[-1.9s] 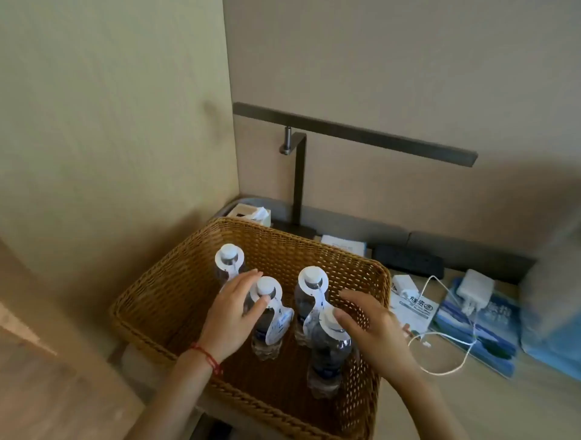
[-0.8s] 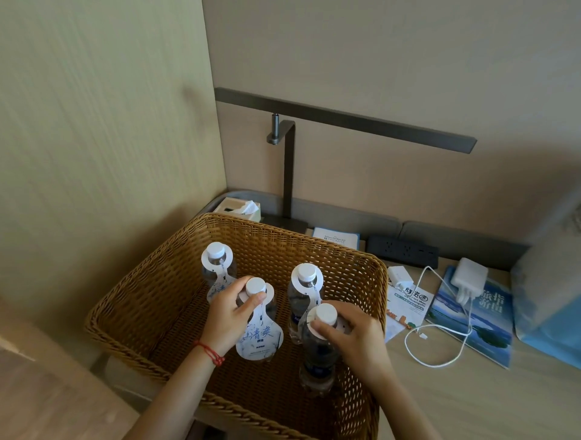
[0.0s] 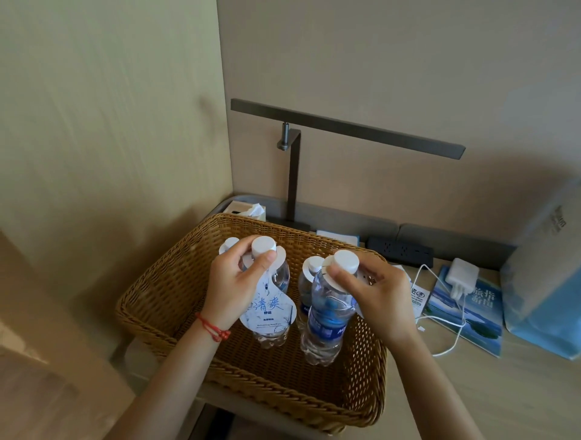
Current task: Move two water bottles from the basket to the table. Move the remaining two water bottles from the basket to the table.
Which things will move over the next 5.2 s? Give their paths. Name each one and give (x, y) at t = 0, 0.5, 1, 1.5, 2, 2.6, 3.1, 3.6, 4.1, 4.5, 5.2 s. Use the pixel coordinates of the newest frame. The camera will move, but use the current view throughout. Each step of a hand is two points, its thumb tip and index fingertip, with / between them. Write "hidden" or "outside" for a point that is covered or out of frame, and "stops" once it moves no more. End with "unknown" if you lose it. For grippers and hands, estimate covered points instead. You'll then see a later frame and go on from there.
clear water bottle: (267, 295) (269, 308) outside outside outside (578, 436) (506, 372) (484, 360) (487, 359) (482, 365) (482, 365)
clear water bottle: (330, 308) (358, 304) outside outside outside outside (570, 394) (539, 384) (540, 379) (525, 387) (525, 387)
white paper bottle tag: (357, 286) (381, 257) outside outside outside outside outside outside outside outside hidden
left hand: (273, 251)/(272, 239) (281, 225)/(281, 214) outside/(408, 388) outside outside outside (576, 350)/(540, 336) (535, 335)/(515, 321) (545, 342)/(511, 317) (560, 391)/(515, 357) outside
right hand: (335, 271)/(336, 252) (374, 235)/(365, 217) outside/(533, 365) outside outside outside outside outside outside outside outside

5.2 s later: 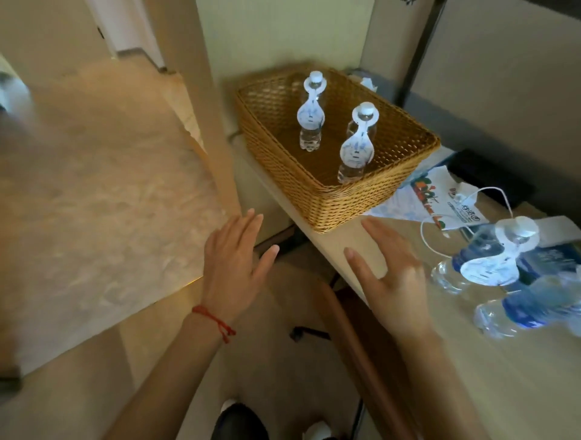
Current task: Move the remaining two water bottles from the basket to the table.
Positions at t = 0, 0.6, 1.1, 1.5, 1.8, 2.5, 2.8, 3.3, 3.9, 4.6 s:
clear water bottle: (311, 113) (311, 113) (311, 113) (311, 113) (311, 113) (312, 111) (314, 111) (309, 103) (286, 65) (223, 45)
clear water bottle: (357, 145) (357, 145) (357, 145) (357, 145) (357, 145) (358, 142) (359, 143) (348, 130) (324, 85) (268, 50)
white paper bottle tag: (358, 145) (358, 145) (358, 145) (358, 145) (358, 145) (355, 150) (358, 149) (347, 136) (328, 88) (278, 47)
white paper bottle tag: (310, 110) (310, 110) (310, 110) (310, 110) (310, 110) (303, 107) (305, 106) (301, 97) (272, 54) (202, 29)
left hand: (275, 247)/(258, 220) (207, 199)/(205, 184) (260, 132)/(255, 122) (298, 102)/(297, 95) (308, 87)/(312, 74) (320, 86)/(325, 79) (320, 86)/(326, 81) (316, 68)/(321, 68) (290, 11)/(297, 12) outside
right hand: (348, 249)/(363, 222) (282, 205)/(301, 184) (326, 138)/(342, 126) (354, 120)/(372, 109) (361, 109)/(381, 102) (357, 112)/(371, 102) (359, 114)/(370, 103) (350, 94)/(361, 88) (327, 34)/(335, 31) outside

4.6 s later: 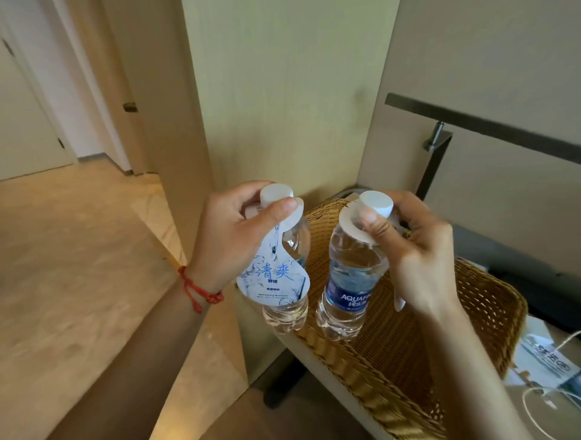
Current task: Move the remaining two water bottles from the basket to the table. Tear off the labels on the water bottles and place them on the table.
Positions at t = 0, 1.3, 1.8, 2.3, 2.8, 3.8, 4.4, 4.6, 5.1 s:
clear water bottle: (282, 259) outside outside outside outside outside outside outside outside
clear water bottle: (354, 268) outside hidden hidden hidden outside outside outside outside
white paper bottle tag: (399, 292) hidden hidden hidden hidden outside outside outside outside
white paper bottle tag: (273, 269) outside hidden hidden outside outside outside outside outside
left hand: (298, 199)/(297, 190) outside unknown

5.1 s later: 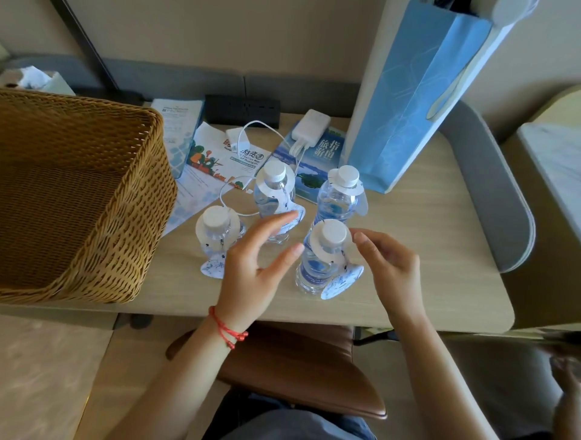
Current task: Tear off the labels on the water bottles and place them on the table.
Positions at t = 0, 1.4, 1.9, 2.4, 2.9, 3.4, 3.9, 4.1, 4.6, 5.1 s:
white paper bottle tag: (343, 274) (356, 258) (394, 288) (393, 299) stops
white paper bottle tag: (360, 201) (360, 201) (360, 201) (360, 201) (360, 201) (360, 201) (362, 202) (359, 203) (358, 214) (352, 221)
left hand: (300, 241)/(297, 212) (326, 264)/(320, 229) (328, 264)/(319, 228) (329, 263)/(321, 227) (312, 220)/(317, 201) (338, 199)/(332, 171) (343, 206)/(334, 175) (339, 207)/(334, 175) stops
right hand: (357, 235)/(348, 230) (367, 218)/(359, 226) (400, 256)/(397, 263) (399, 261)/(395, 271) (389, 206)/(388, 211) (366, 161)/(360, 163) (350, 168)/(346, 172) (355, 171)/(350, 173) (363, 185)/(358, 187) (359, 211)/(357, 211)

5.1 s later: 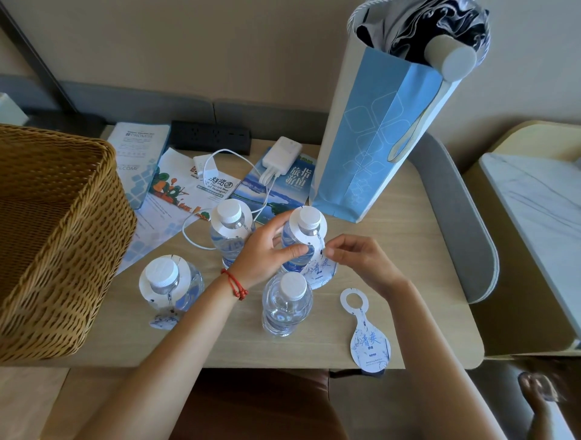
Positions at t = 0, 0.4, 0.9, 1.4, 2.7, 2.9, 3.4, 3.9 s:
white paper bottle tag: (319, 261) (329, 262) (327, 244) (362, 262) (351, 321) stops
left hand: (304, 250)/(298, 216) (306, 248)/(301, 211) (304, 248)/(296, 214) (307, 246)/(302, 208) (258, 316)/(253, 288) (240, 342)/(234, 310) (147, 405)/(146, 365) (129, 342)/(124, 309)
right hand: (324, 253)/(322, 253) (334, 243)/(330, 245) (337, 229)/(331, 230) (372, 248)/(366, 249) (338, 307)/(337, 294) (323, 329)/(325, 313) (231, 391)/(241, 367) (196, 341)/(207, 317)

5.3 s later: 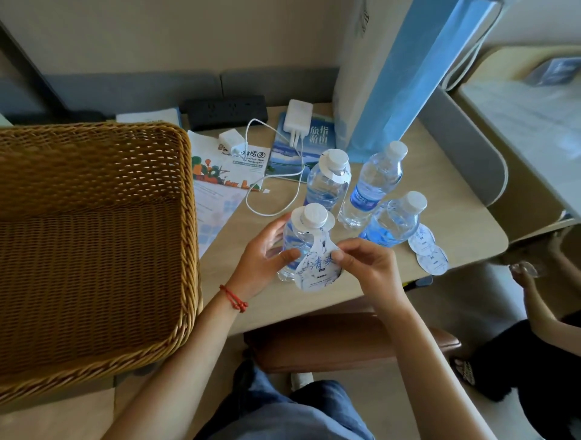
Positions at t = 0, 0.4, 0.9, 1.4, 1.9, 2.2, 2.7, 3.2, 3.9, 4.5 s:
white paper bottle tag: (318, 263) (321, 269) (324, 274) (331, 263) (343, 267) (364, 279) (429, 284) (436, 251) (423, 250) (423, 250)
left hand: (308, 249)/(298, 216) (309, 249)/(297, 215) (309, 250)/(298, 218) (310, 248)/(299, 214) (306, 250)/(291, 220) (302, 264)/(286, 243) (391, 287)/(370, 270) (422, 274)/(406, 258) (433, 264)/(418, 246) (451, 262)/(417, 244)
right hand: (331, 254)/(331, 254) (333, 257)/(329, 255) (321, 236)/(320, 240) (332, 227)/(331, 232) (350, 239)/(347, 241) (374, 255)/(372, 259) (433, 259)/(443, 264) (443, 229)/(444, 230) (445, 215)/(440, 209) (468, 210)/(461, 197)

